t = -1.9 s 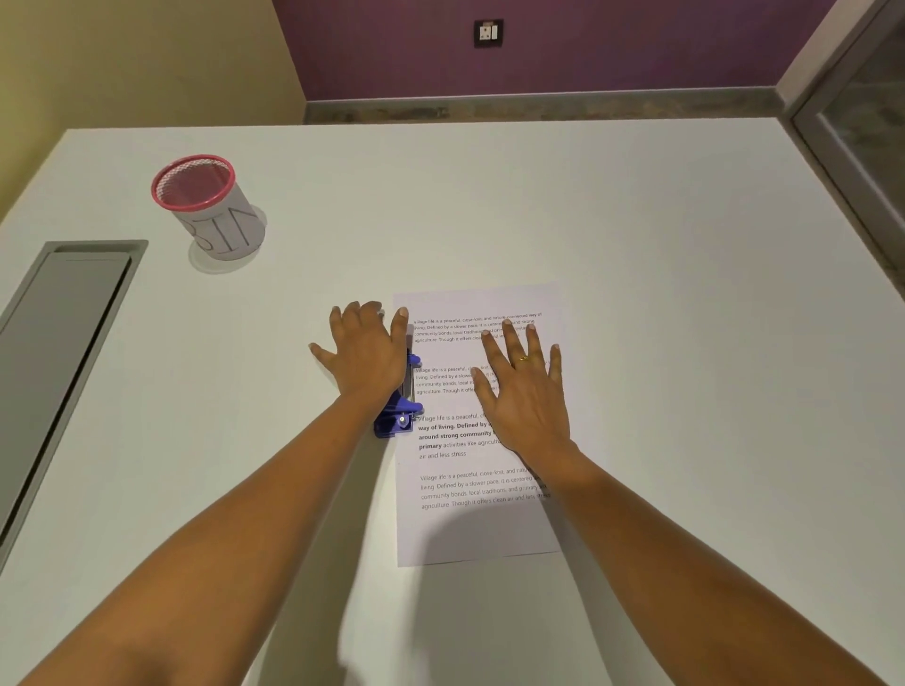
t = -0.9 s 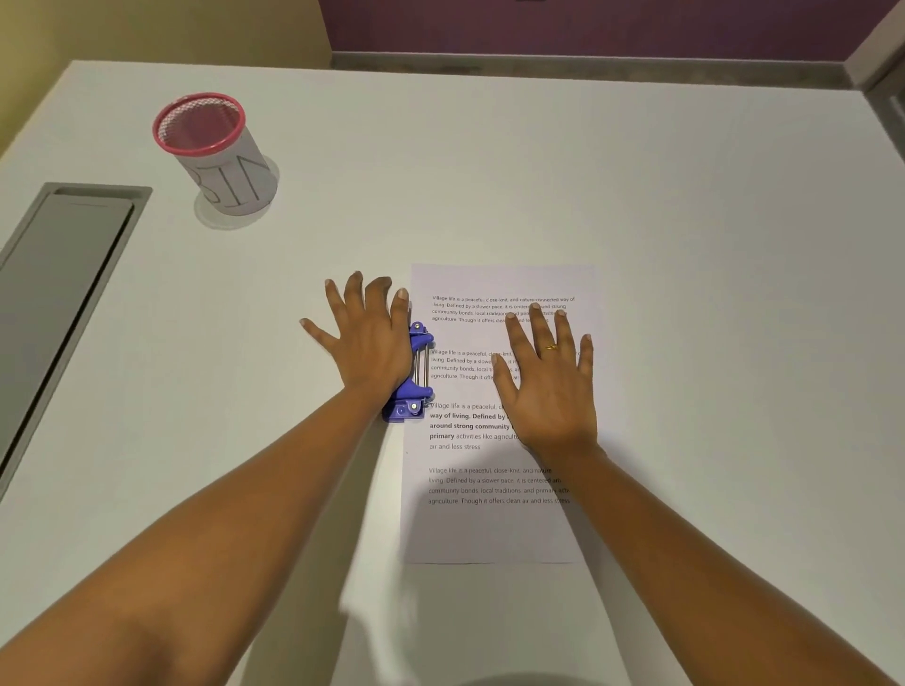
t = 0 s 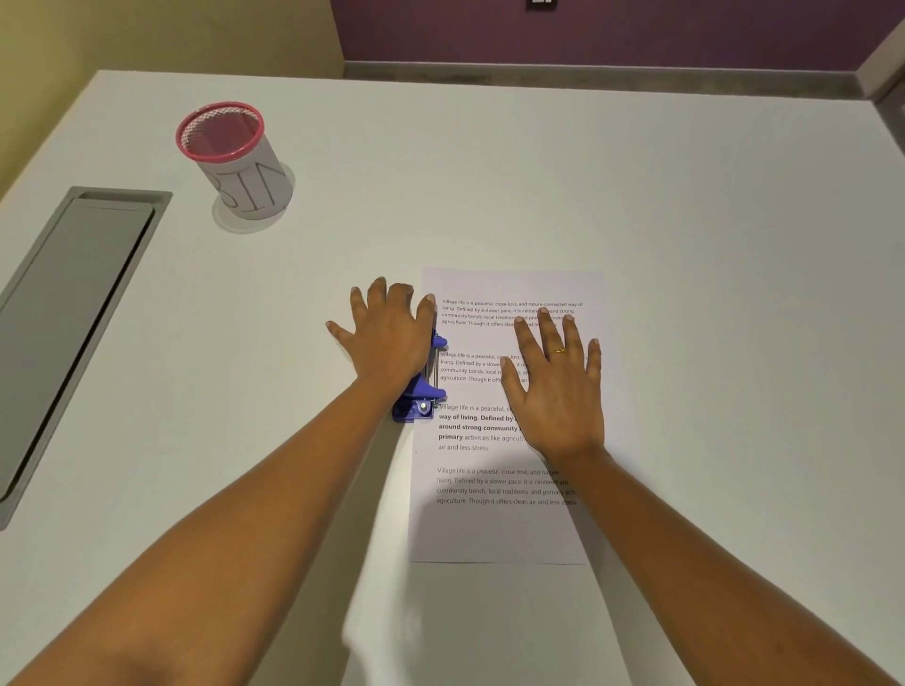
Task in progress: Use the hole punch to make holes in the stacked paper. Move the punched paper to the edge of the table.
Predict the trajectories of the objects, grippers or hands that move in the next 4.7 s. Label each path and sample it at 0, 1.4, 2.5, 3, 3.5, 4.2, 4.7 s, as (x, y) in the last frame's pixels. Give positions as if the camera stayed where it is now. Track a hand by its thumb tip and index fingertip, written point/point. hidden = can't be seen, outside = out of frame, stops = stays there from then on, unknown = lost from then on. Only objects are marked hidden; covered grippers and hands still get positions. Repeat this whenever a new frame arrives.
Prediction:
blue hole punch: (419, 376) (419, 373) (310, 375) stops
stack of printed paper: (509, 407) (509, 407) (509, 407) (509, 407) (522, 416) (534, 418) (599, 348)
left hand: (423, 297)/(408, 288) (412, 319)/(397, 325) (288, 343)/(273, 338) (422, 393)/(394, 383) (446, 378)/(412, 388) (454, 390)/(468, 378) (429, 354)/(456, 338)
right hand: (508, 359)/(522, 318) (508, 360)/(524, 322) (509, 362)/(523, 323) (570, 356)/(596, 325) (593, 407)/(631, 381) (598, 404)/(632, 385) (692, 378)/(679, 353)

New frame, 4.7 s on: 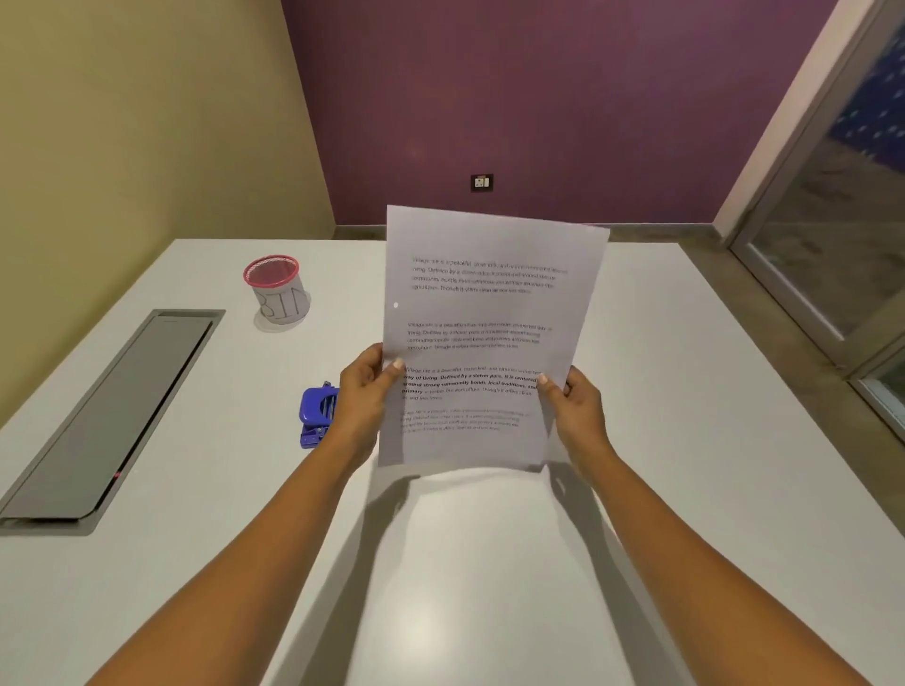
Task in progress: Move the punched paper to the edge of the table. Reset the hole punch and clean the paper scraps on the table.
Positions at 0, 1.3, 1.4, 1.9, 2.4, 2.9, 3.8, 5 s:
stack of printed paper: (478, 347) (464, 370) (464, 369) (476, 372) (583, 319) (668, 287) (659, 289) (656, 291)
left hand: (401, 360)/(413, 347) (398, 444)/(404, 435) (399, 444)/(403, 439) (415, 425)/(406, 425) (528, 362)/(536, 361) (632, 304)/(627, 305) (617, 310)/(624, 313) (404, 471)/(399, 476)
right hand: (541, 374)/(536, 364) (545, 452)/(538, 461) (548, 454)/(539, 465) (569, 443)/(565, 449) (677, 372)/(666, 374) (746, 324)/(738, 319) (726, 322)/(732, 317) (547, 467)/(562, 440)

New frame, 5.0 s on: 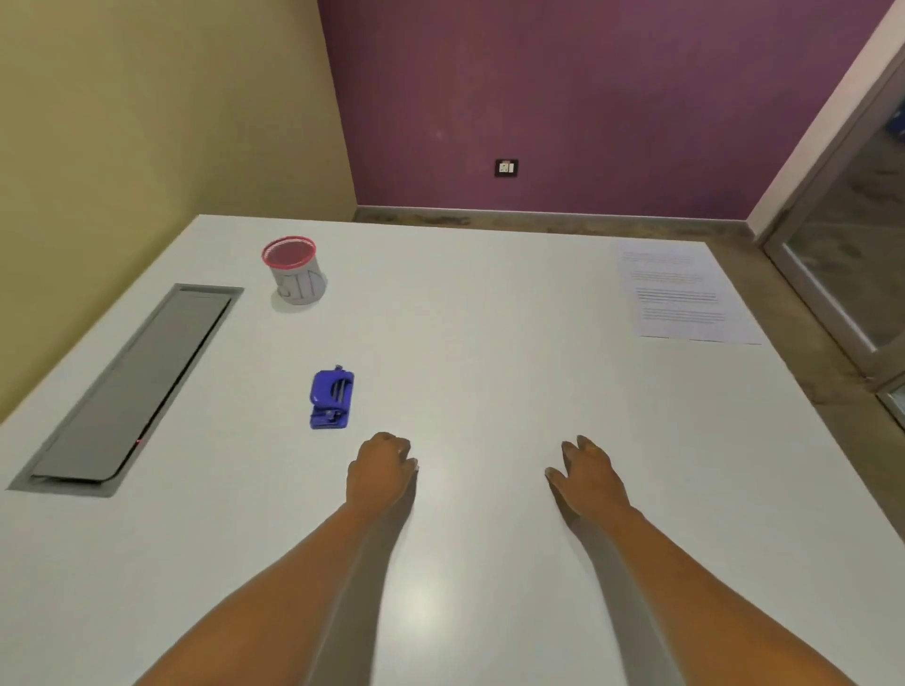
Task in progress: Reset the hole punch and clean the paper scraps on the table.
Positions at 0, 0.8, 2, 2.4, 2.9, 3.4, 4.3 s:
blue hole punch: (331, 397) (331, 397) (312, 402) (296, 397) (229, 395) (223, 392) (220, 395)
left hand: (409, 458)/(403, 462) (288, 401)/(294, 404) (296, 393)/(299, 389) (280, 385)/(283, 381) (213, 383)/(216, 378) (211, 373)/(207, 359) (296, 405)/(293, 392)
right hand: (550, 463)/(567, 438) (411, 454)/(429, 424) (412, 426)/(426, 401) (412, 427)/(425, 405) (343, 429)/(349, 422) (349, 422)/(345, 428) (346, 429)/(349, 429)

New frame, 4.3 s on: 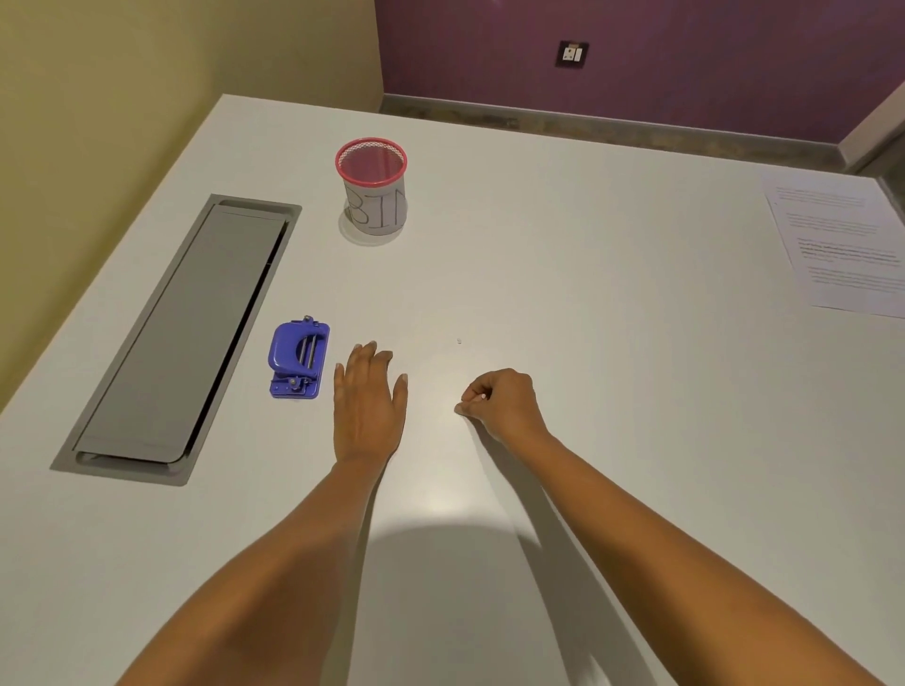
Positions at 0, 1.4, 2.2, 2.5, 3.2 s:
tiny paper scraps: (458, 409) (456, 345) (464, 318) (419, 225) (369, 141)
left hand: (395, 375)/(385, 355) (394, 373)/(386, 362) (384, 334)/(375, 319) (383, 309)/(369, 292) (383, 313)/(371, 299)
right hand: (462, 411)/(465, 410) (464, 348)/(464, 342) (476, 314)/(472, 317) (429, 231)/(425, 223) (373, 139)/(370, 134)

